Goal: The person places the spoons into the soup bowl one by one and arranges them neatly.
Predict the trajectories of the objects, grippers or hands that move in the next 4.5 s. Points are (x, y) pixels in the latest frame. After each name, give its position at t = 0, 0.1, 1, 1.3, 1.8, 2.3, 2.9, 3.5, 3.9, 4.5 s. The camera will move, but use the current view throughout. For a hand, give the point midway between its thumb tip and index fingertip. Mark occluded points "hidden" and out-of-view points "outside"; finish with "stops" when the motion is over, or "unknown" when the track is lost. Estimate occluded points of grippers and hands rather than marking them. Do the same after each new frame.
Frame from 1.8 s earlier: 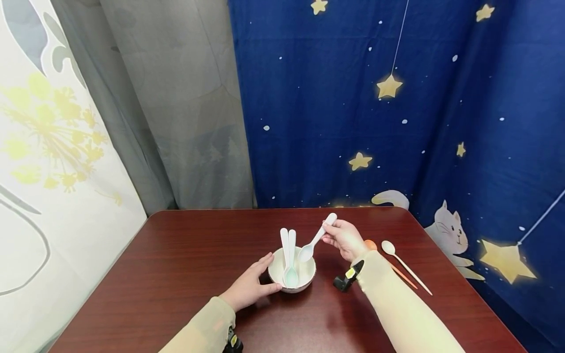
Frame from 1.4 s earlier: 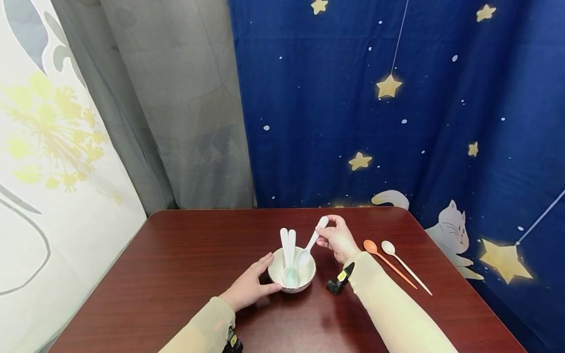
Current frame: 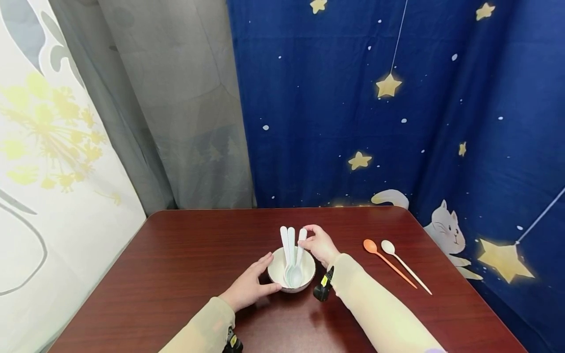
right hand: (296, 237) (295, 238) (294, 236) (303, 235) (317, 241) (338, 249) (366, 253) (386, 259) (392, 264) (399, 276)

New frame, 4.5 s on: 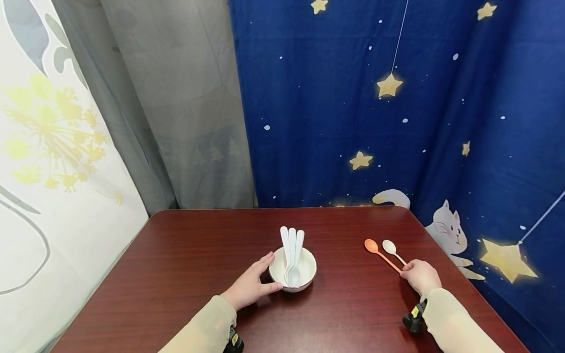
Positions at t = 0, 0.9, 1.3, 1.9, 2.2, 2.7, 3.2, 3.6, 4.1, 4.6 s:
orange long-handled spoon: (388, 262) (388, 265) (387, 266) (390, 263) (391, 259) (387, 256) (384, 245) (385, 241) (381, 244) (369, 246)

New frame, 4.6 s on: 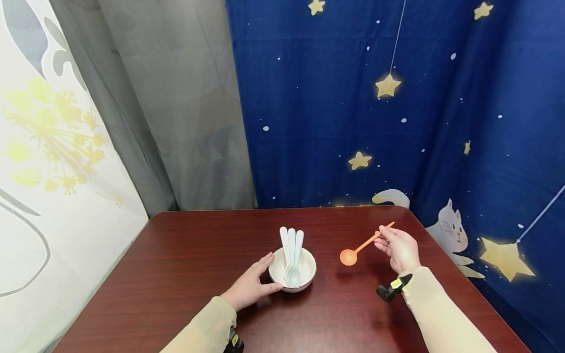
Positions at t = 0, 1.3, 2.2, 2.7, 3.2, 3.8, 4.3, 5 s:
orange long-handled spoon: (366, 243) (336, 237) (325, 237) (320, 239) (315, 243) (309, 252) (305, 255) (301, 258)
right hand: (376, 227) (343, 220) (331, 220) (325, 221) (321, 225) (311, 234) (305, 236) (299, 240)

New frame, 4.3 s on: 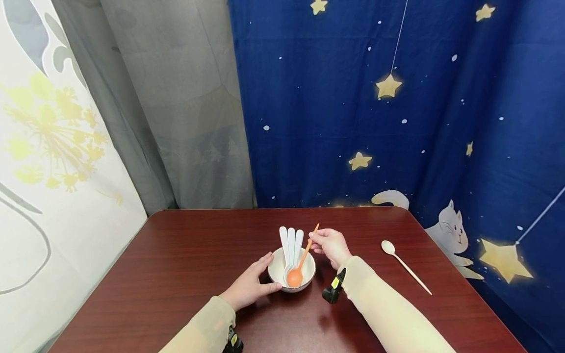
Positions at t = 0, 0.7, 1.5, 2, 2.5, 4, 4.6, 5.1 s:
right hand: (305, 236) (299, 240) (300, 242) (300, 243) (300, 241) (342, 245) (370, 248) (396, 253)

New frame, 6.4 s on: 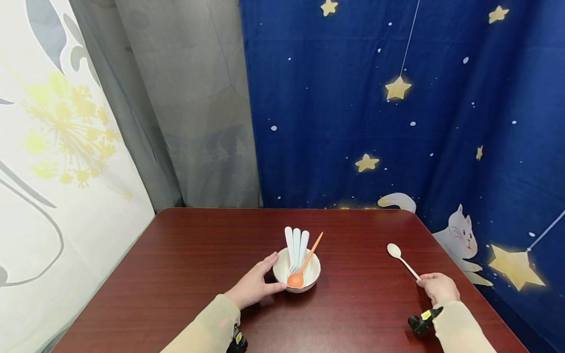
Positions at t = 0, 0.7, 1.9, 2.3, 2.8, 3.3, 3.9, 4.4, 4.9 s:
cream long-handled spoon: (411, 269) (412, 271) (417, 274) (421, 275) (425, 275) (428, 271) (421, 264) (414, 260) (401, 254)
right hand: (415, 283) (416, 286) (417, 290) (415, 287) (418, 280) (423, 268) (425, 258) (419, 251) (406, 243)

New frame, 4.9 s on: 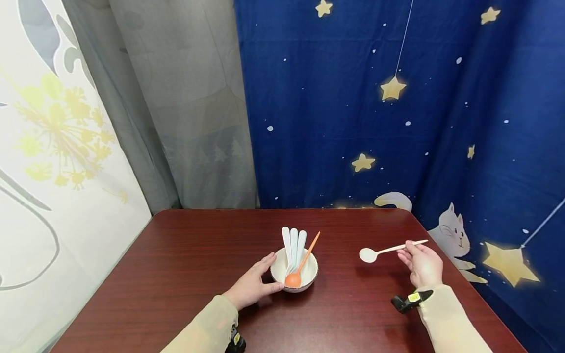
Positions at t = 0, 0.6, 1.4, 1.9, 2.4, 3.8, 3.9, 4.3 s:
cream long-handled spoon: (393, 249) (370, 243) (342, 242) (329, 246) (318, 254) (307, 260) stops
right hand: (402, 241) (380, 234) (350, 230) (335, 233) (321, 241) (309, 249) stops

